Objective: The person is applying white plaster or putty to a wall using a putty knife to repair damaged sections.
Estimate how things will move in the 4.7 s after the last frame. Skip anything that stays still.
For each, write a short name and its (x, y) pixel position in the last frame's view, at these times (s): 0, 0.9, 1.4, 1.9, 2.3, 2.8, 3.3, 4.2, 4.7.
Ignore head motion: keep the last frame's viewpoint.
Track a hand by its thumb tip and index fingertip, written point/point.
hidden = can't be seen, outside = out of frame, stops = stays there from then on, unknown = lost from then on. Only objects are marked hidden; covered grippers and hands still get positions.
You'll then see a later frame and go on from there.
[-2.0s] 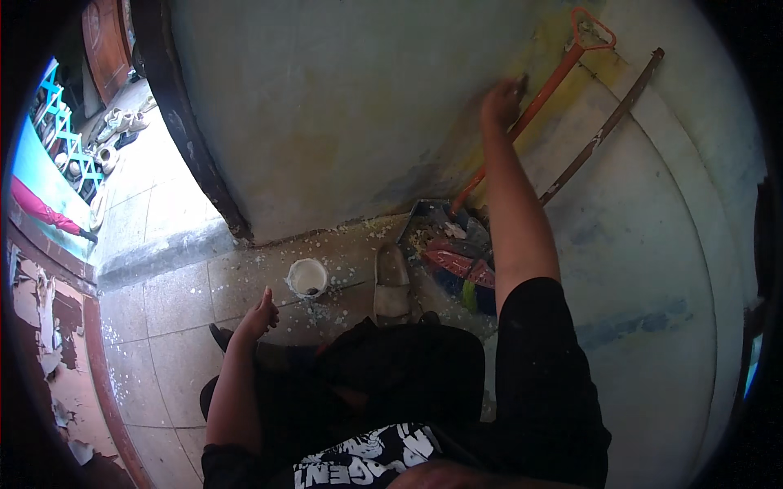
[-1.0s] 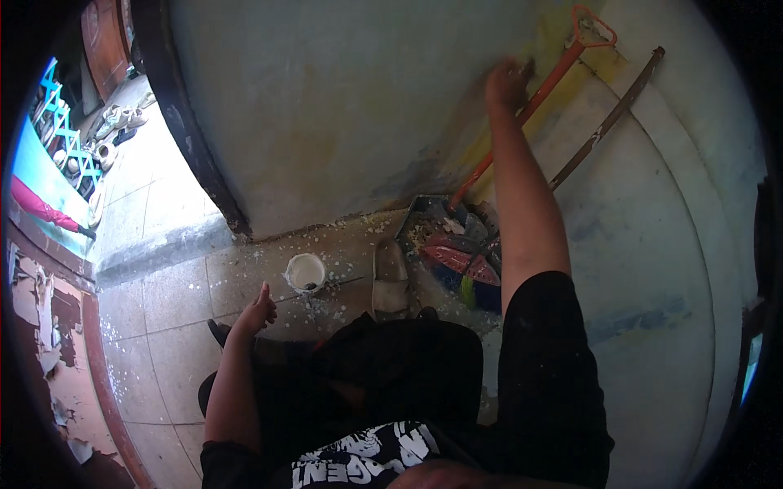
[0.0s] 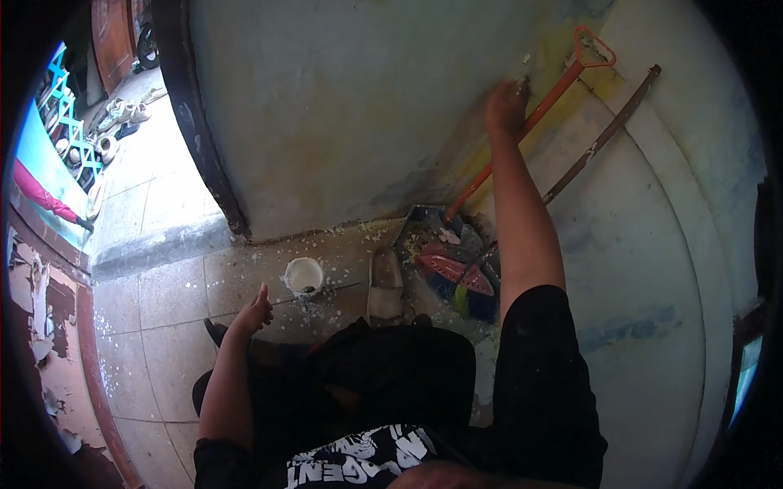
small yellow scouring sponge: (524, 84) (533, 61) (529, 65) (515, 102) (519, 81) (510, 116) (509, 114) (518, 89) (492, 118)
right hand: (508, 73)/(527, 72) (507, 69)/(533, 55) (502, 75)/(528, 62) (488, 101)/(510, 92) (494, 83)/(520, 70) (489, 109)/(510, 101) (485, 110)/(506, 100) (498, 96)/(518, 80) (480, 122)/(490, 112)

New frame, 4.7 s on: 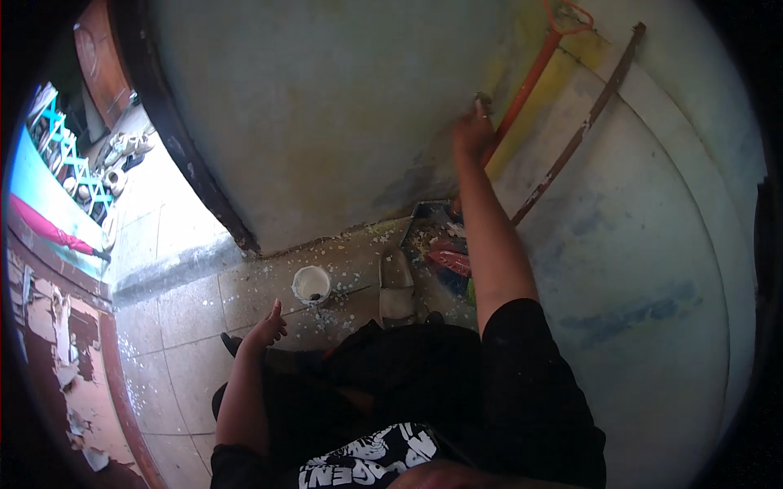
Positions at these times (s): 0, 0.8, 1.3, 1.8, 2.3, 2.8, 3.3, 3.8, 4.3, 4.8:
small yellow scouring sponge: (482, 104) (457, 152) (459, 153) (464, 160) (475, 150) (488, 160) (489, 169) (457, 174) (462, 160) (463, 158)
dustpan with long orange handle: (489, 152) (489, 152) (489, 152) (489, 152) (474, 188) (481, 200) (491, 204) (497, 200) stops
right hand: (470, 110)/(480, 98) (446, 163)/(451, 156) (450, 159)/(454, 158) (469, 166)/(471, 167) (463, 157)/(466, 155) (474, 160)/(479, 160) (480, 166)/(484, 166) (452, 174)/(453, 174) (459, 161)/(459, 158) (460, 160)/(459, 158)

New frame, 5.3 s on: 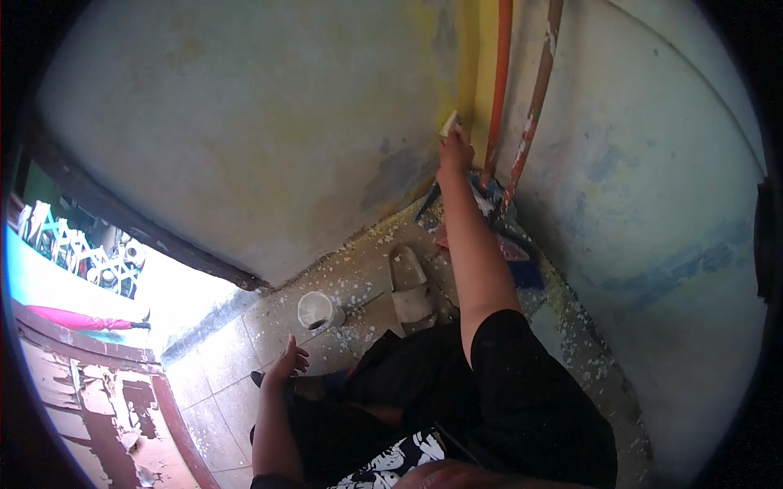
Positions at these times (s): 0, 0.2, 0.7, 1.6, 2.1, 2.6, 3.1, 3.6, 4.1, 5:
small yellow scouring sponge: (451, 123) (460, 85) (424, 15) (425, 21) (426, 13) outside (436, 31) (430, 10) (427, 15) (435, 21)
left hand: (291, 334)/(306, 355) (293, 331)/(307, 349) (293, 328)/(298, 335) (298, 327)/(301, 333) (299, 327)/(302, 334) (297, 327)/(301, 333) (300, 327)/(307, 333) (300, 326)/(307, 332) (300, 326)/(307, 331) (305, 326)/(315, 332)
right hand: (455, 127)/(453, 123) (461, 90)/(461, 82) (429, 27)/(426, 4) (429, 51)/(426, 14) (424, 44)/(429, 8) (414, 29)/outside (437, 31)/(449, 26) (428, 7)/(433, 7) (414, 27)/(435, 8) (431, 26)/(437, 20)

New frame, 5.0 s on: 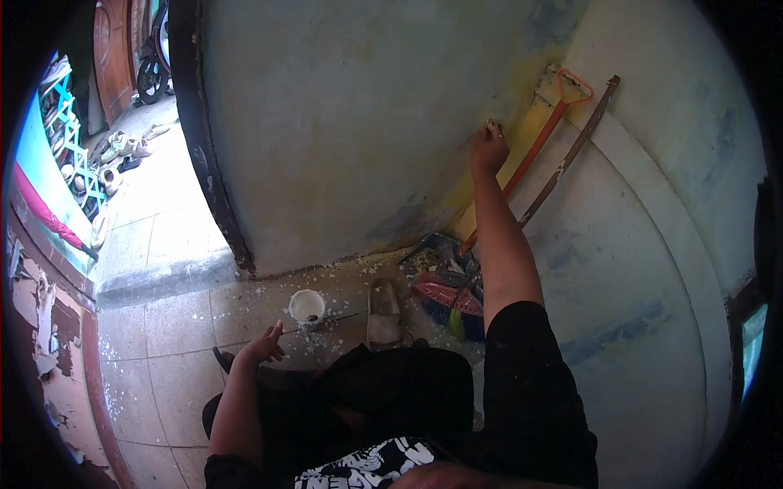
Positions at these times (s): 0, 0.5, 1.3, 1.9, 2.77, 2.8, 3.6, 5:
small yellow scouring sponge: (494, 127) (499, 118) (498, 121) (492, 145) (492, 144) (493, 142) (407, 296) (407, 296)
left hand: (280, 320)/(279, 330) (281, 322)/(282, 334) (286, 330)/(283, 344) (284, 330)/(280, 342) (284, 328)/(277, 334) (284, 328)/(277, 334) (280, 332)/(274, 340) (287, 337)/(279, 344)
right hand: (484, 125)/(489, 122) (490, 114)/(493, 115) (478, 119)/(491, 108) (476, 137)/(490, 130) (478, 134)/(490, 132) (479, 133)/(489, 131) (420, 245)/(434, 236) (311, 322)/(305, 302)

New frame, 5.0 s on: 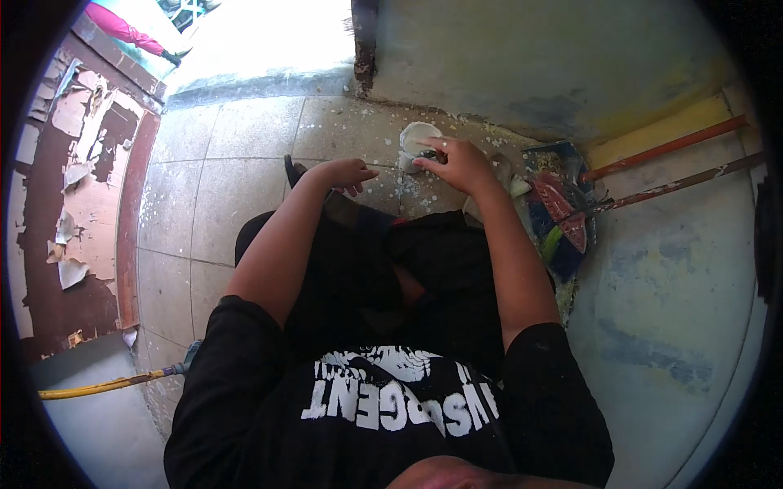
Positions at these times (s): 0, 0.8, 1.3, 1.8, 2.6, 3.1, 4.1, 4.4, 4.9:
paintbrush with dark handle: (429, 152) (443, 139) (449, 134) (460, 134) (454, 132) (442, 135) (442, 133) stops
left hand: (379, 169)/(364, 176) (377, 175)/(367, 181) (375, 169)/(368, 178) (375, 173)/(364, 180) (375, 172)/(375, 159) (391, 187)/(401, 153) (392, 187)/(400, 154) (390, 184)/(400, 153) (389, 182)/(394, 147)
right hand: (421, 160)/(422, 137) (450, 124)/(458, 131) (472, 111)/(471, 126) (495, 112)/(490, 129) (482, 110)/(476, 123) (451, 118)/(456, 138) (459, 114)/(452, 130) (456, 113)/(452, 127) (462, 114)/(454, 121)

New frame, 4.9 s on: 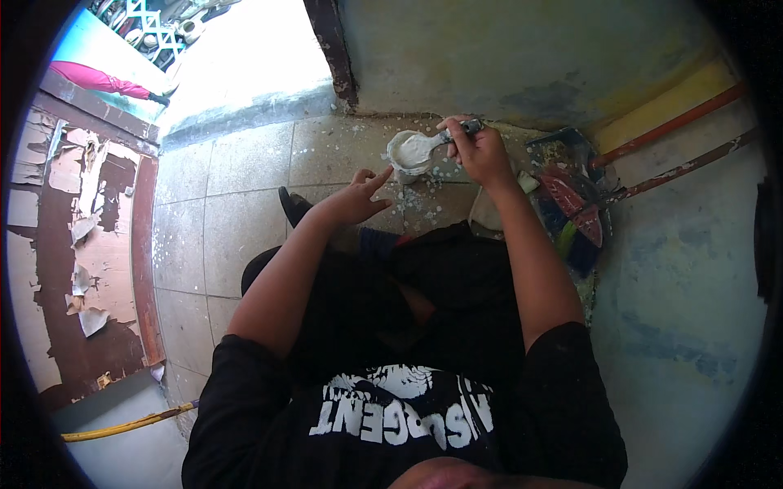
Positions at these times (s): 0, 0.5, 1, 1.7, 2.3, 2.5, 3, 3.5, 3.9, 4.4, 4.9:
paintbrush with dark handle: (437, 141) (434, 141) (421, 150) (425, 146) (445, 132) (453, 130) (463, 128) (474, 128) (475, 132) (475, 131) (477, 124)
left hand: (388, 200)/(389, 163) (391, 198)/(387, 159) (397, 195)/(385, 159) (399, 194)/(382, 158) (391, 191)/(374, 159) (384, 195)/(372, 173) (383, 199)/(371, 195) stops
right hand: (451, 121)/(444, 128) (437, 135)/(440, 131) (418, 151)/(423, 141) (422, 144)/(425, 138) (468, 111)/(464, 120) (485, 106)/(477, 118) (503, 108)/(493, 119) (513, 107)/(502, 117) (511, 113)/(504, 126) (514, 112)/(505, 123) (520, 101)/(509, 110)

